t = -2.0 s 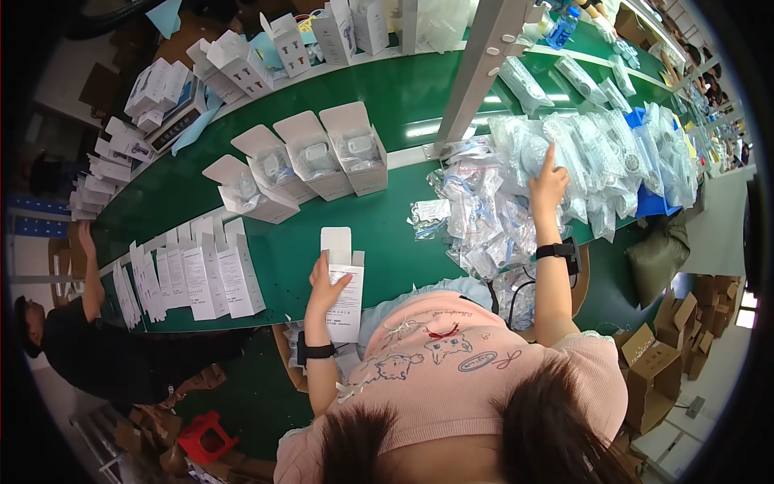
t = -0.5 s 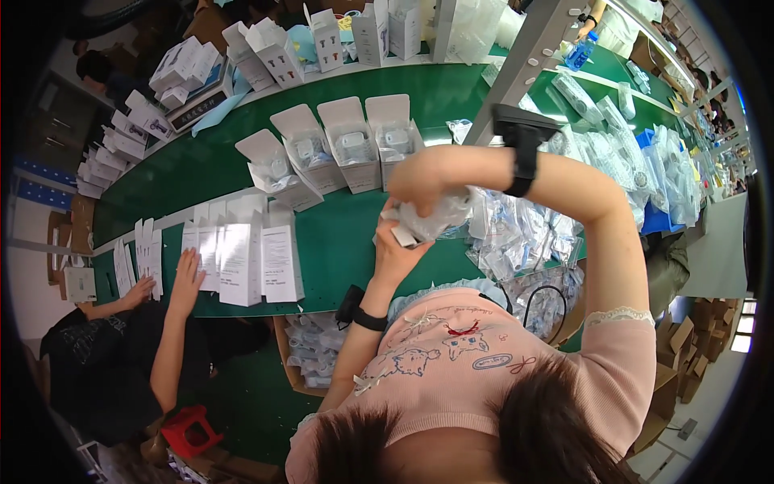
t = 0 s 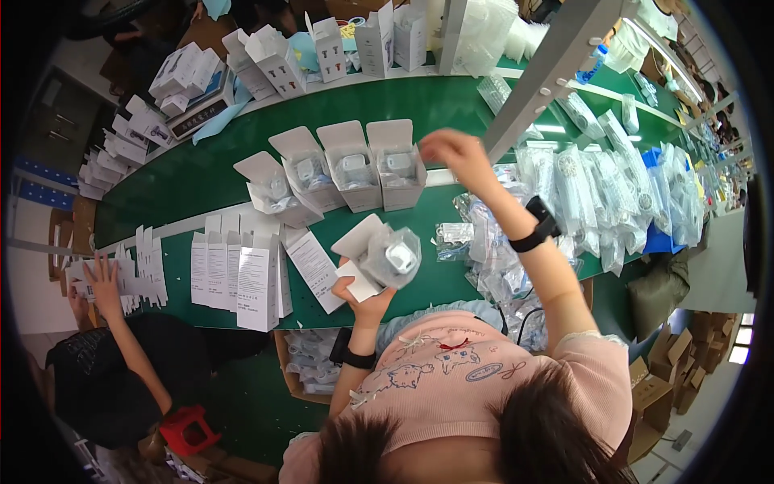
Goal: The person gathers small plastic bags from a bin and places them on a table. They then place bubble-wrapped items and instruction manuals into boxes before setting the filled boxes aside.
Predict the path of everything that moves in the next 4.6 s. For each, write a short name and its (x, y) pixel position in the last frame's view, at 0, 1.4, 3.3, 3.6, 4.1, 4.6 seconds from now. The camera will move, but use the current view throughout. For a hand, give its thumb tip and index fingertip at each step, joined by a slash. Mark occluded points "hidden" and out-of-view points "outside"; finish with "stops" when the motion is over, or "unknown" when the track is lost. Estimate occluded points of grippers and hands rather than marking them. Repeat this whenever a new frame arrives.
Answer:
open white product box: (278, 194) (278, 194) (269, 187) (268, 188) (256, 140) (254, 142)
open white product box: (308, 172) (308, 172) (305, 162) (304, 167) (278, 107) (269, 108)
open white product box: (397, 166) (397, 166) (397, 166) (397, 166) (401, 148) (384, 79)
open white product box: (369, 260) (404, 227) (336, 215) stops
bubble-wrapped item: (394, 254) (412, 224) (342, 216) stops
bubble-wrapped item: (498, 97) (498, 97) (469, 231) (434, 245) stops
small plastic bag with manual: (455, 238) (413, 230) hidden hidden hidden hidden
left hand: (407, 281)/(359, 269) (391, 235)/(383, 235) (284, 157)/(285, 140) (277, 160)/(274, 155) (250, 106)/(244, 103) (244, 110)/(235, 96)
right hand: (425, 166)/(417, 154) (414, 268)/(410, 255) (489, 224)/(484, 201) (425, 176)/(431, 129) (413, 186)/(421, 135) (388, 106)/(408, 70)

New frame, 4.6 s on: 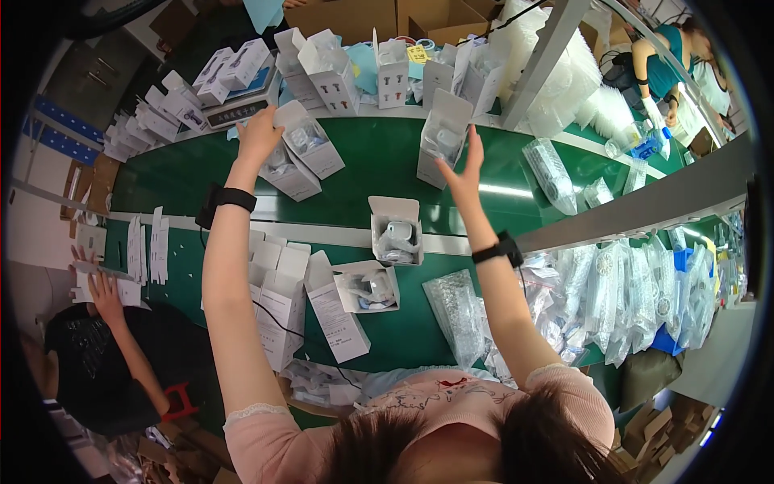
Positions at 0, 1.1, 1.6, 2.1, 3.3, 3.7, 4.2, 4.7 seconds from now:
open white product box: (288, 172) (195, 179) stops
open white product box: (310, 142) (253, 161) stops
open white product box: (443, 142) (303, 140) stops
open white product box: (366, 288) (372, 232) (402, 196) (263, 193) stops
open white product box: (337, 317) (337, 317) (337, 317) (336, 315) (392, 291) (372, 285) (382, 296) (382, 301)
bubble-wrapped item: (375, 288) (378, 239) (404, 177) (333, 176) stops
bubble-wrapped item: (456, 315) (456, 315) (456, 315) (446, 307) (406, 264) (383, 285) (394, 291) (388, 297)
bunch of bubble-wrapped items: (550, 175) (550, 175) (550, 175) (550, 175) (550, 175) (444, 148) (491, 193) (482, 191)
left hand: (281, 131)/(274, 112) (366, 217)/(366, 206) (386, 147)/(376, 129) (335, 288)/(307, 283) (417, 298)/(372, 279) (391, 307)/(351, 301) (402, 310)/(363, 308) (403, 313)/(361, 302)
right hand: (438, 163)/(468, 128) (451, 275)/(447, 262) (468, 315)/(473, 295) (441, 302)/(454, 259) (432, 264)/(459, 237) (446, 163)/(466, 137) (511, 208)/(512, 184) (506, 184)/(514, 172)

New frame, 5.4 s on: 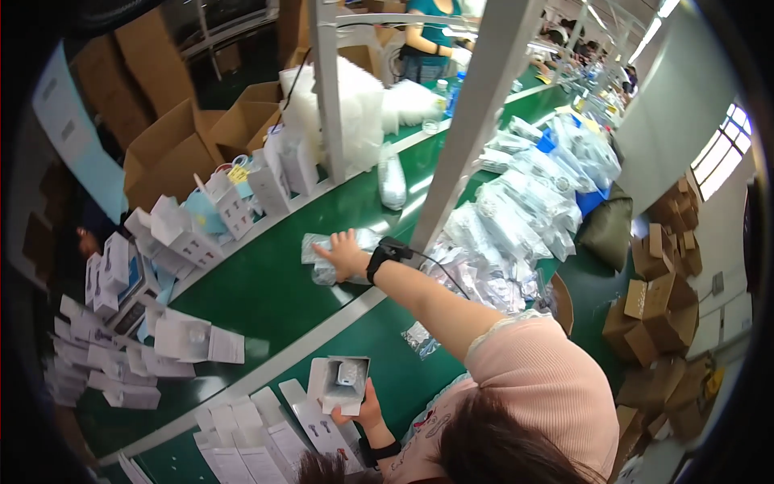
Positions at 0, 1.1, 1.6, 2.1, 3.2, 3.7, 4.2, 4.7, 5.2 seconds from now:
open white product box: (340, 382) (321, 382) (325, 389) (333, 386) (327, 391) (324, 395) (323, 393) (324, 390) (323, 386)
bubble-wrapped item: (348, 374) (326, 375) (329, 384) (341, 376) (327, 390) (321, 395) (320, 395) (320, 388) (325, 380)
bunch of bubble-wrapped items: (339, 257) (485, 281) (515, 208) (525, 204) hidden hidden hidden hidden hidden
bubble-wrapped item: (391, 178) (391, 178) (391, 178) (391, 178) (529, 208) hidden hidden hidden hidden
bunch of bubble-wrapped items: hidden (515, 164) (515, 164) (515, 164) (515, 164) (437, 188) (468, 180) (504, 130) (544, 177)
left hand: (367, 379)/(336, 398) (346, 380)/(315, 400) (351, 388)/(317, 407) (361, 383)/(327, 404) (350, 391)/(316, 407) (344, 396)/(312, 417) (344, 393)/(310, 418) (346, 387)/(316, 411) (347, 382)/(316, 405)
right hand: (341, 280)/(315, 243) (479, 284)/(456, 244) (516, 226)/(513, 191) (342, 263)/(338, 226) (538, 227)/(530, 207) (434, 210)/(427, 188) (475, 196)/(463, 185) (499, 140)/(491, 128) (546, 207)/(540, 189)

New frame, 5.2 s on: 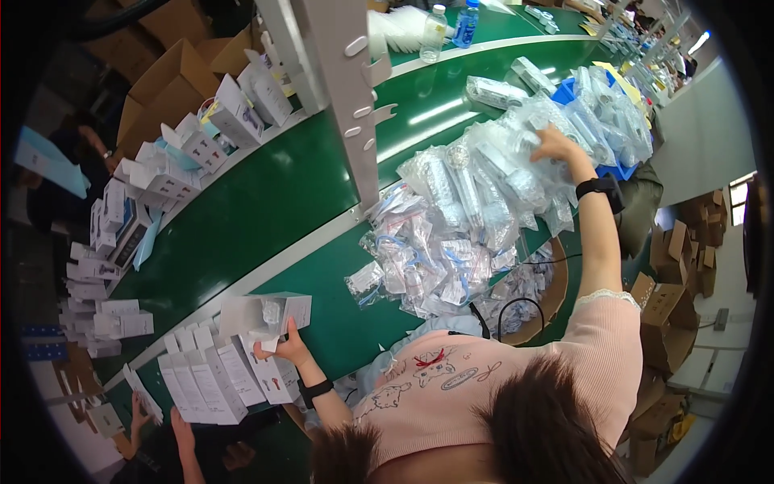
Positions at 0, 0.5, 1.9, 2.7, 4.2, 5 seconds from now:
open white product box: (266, 319) (297, 307) (264, 323) (239, 218) (159, 285) (159, 285)
open white product box: (276, 376) (276, 376) (276, 376) (297, 350) (299, 281) (286, 309)
bubble-wrapped item: (271, 313) (309, 299) hidden hidden hidden hidden
bunch of bubble-wrapped items: (538, 127) (528, 147) hidden hidden hidden hidden
bubble-wrapped item: hidden hidden hidden hidden (367, 231) (312, 298)
small plastic bag with manual: (365, 282) (365, 282) (294, 308) hidden hidden hidden
left hand: (289, 318)/(259, 336) (326, 309)/(283, 320) (282, 302)/(276, 309) (313, 349)/(281, 324) (340, 297)/(299, 291) (319, 319)/(284, 316)
right hand: (538, 162)/(538, 139) (520, 135)/(528, 110) (310, 311)/(301, 305) (271, 231)/(269, 185) (390, 194)/(405, 163) (395, 202)/(390, 190)

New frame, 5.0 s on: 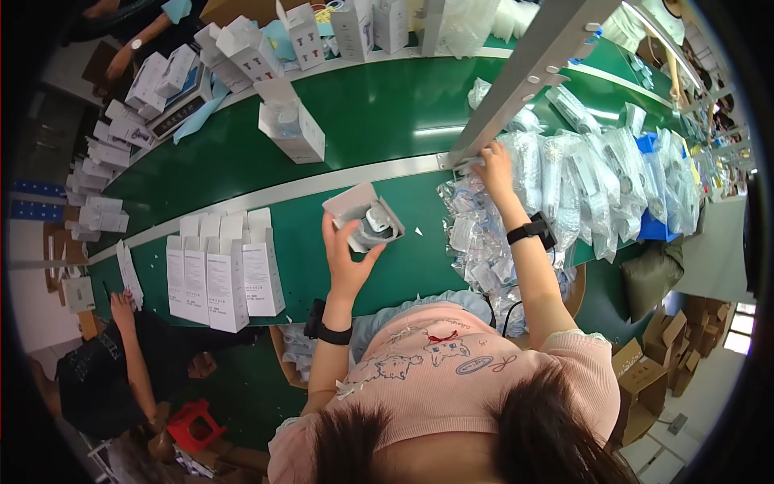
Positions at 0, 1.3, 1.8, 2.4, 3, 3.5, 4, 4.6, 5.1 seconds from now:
open white product box: (365, 219) (352, 224) (363, 218) (331, 90) (175, 162) stops
open white product box: (262, 270) (262, 270) (262, 270) (336, 256) (326, 230) (355, 210) (348, 213) (355, 206) (345, 210)
bubble-wrapped item: (376, 223) (369, 222) (376, 218) (349, 90) (329, 99) hidden hidden hidden hidden
bubble-wrapped item: (486, 97) (486, 97) (486, 97) (486, 97) (410, 129) (379, 167) (362, 215) (358, 201) (355, 206)
small plastic bag with manual: (476, 167) (368, 234) (379, 235) hidden hidden hidden hidden hidden hidden
small plastic bag with manual: hidden hidden hidden hidden hidden hidden (469, 169) (398, 197) (368, 218)
left hand: (381, 245)/(350, 228) (345, 220)/(338, 224) (279, 248)/(256, 231) (354, 270)/(330, 236) (339, 247)/(308, 213) (380, 227)/(337, 218) (372, 234)/(329, 223) (346, 211)/(336, 217) (280, 243)/(239, 224)
right hand: (480, 167)/(480, 153) (386, 258)/(383, 244) (390, 258)/(385, 205) (348, 122)/(363, 76) (401, 132)/(393, 107) (375, 180)/(408, 136) (458, 196)/(458, 180) (400, 212)/(402, 195) (375, 241)/(364, 207)

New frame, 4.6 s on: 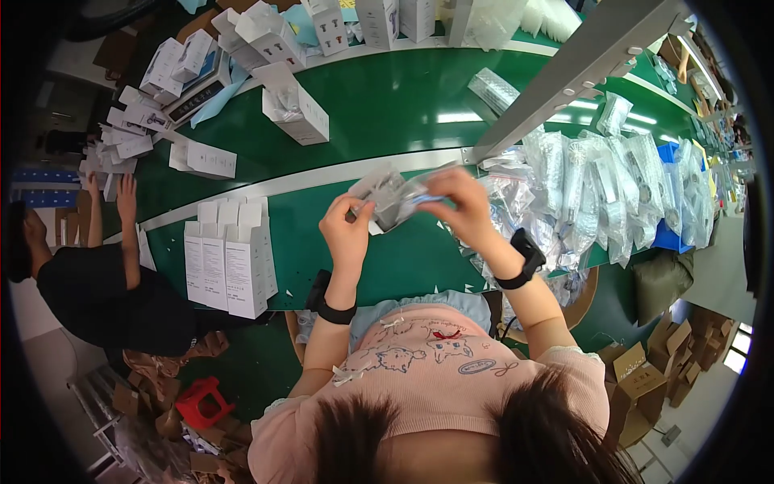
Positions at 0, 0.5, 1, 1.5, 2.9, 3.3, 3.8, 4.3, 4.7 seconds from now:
open white product box: (380, 197) (366, 209) (375, 124) (265, 167) stops
open white product box: (264, 257) (264, 257) (341, 245) (370, 253) (300, 253) (356, 187) (344, 183) (369, 209) (368, 216)
bubble-wrapped item: (383, 192) (380, 196) (384, 118) (381, 93) hidden hidden hidden hidden hidden
bubble-wrapped item: (495, 92) (495, 92) (495, 92) (464, 100) (411, 182) (418, 166) (350, 193) (377, 221) (371, 223)
small plastic bag with manual: (423, 190) (391, 207) (396, 135) (385, 107) hidden hidden hidden hidden hidden
small plastic bag with manual: hidden hidden hidden hidden hidden hidden hidden (500, 167) (486, 177)
left hand: (371, 202)/(360, 207) (301, 229)/(261, 210) (360, 276)/(340, 237) (382, 248)/(363, 213) (311, 270)/(257, 265) (375, 210)/(333, 193) (377, 206)/(333, 203) (388, 237)/(346, 224) (372, 234)/(359, 230)
right hand: (426, 208)/(429, 192) (398, 233)/(390, 200) (383, 159)/(390, 114) (455, 99)/(459, 70) (335, 193)/(307, 153) (423, 166)/(426, 122) (358, 195)/(355, 164) (492, 183)/(486, 171) (486, 194)/(482, 179)

